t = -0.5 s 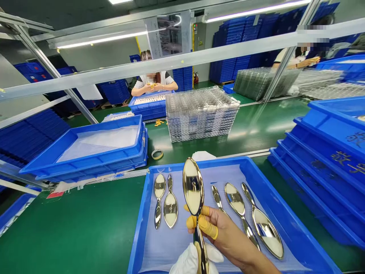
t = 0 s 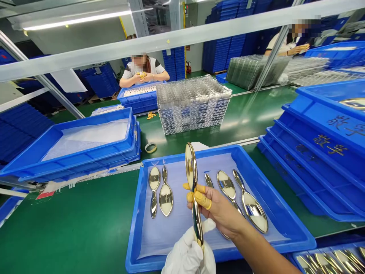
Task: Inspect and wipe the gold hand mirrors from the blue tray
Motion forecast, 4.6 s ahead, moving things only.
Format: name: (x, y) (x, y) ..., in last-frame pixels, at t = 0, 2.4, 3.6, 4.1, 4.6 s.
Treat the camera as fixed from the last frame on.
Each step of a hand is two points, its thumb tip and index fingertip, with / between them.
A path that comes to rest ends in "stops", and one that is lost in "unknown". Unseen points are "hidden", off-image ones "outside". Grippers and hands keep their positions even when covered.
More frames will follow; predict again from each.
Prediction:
gold hand mirror: (194, 195) (199, 195) (220, 211) (198, 207) (208, 216)
right hand: (193, 192)/(184, 188) (198, 188)/(190, 189) (218, 221)/(205, 213) (204, 221)/(198, 238) (205, 237)/(207, 243)

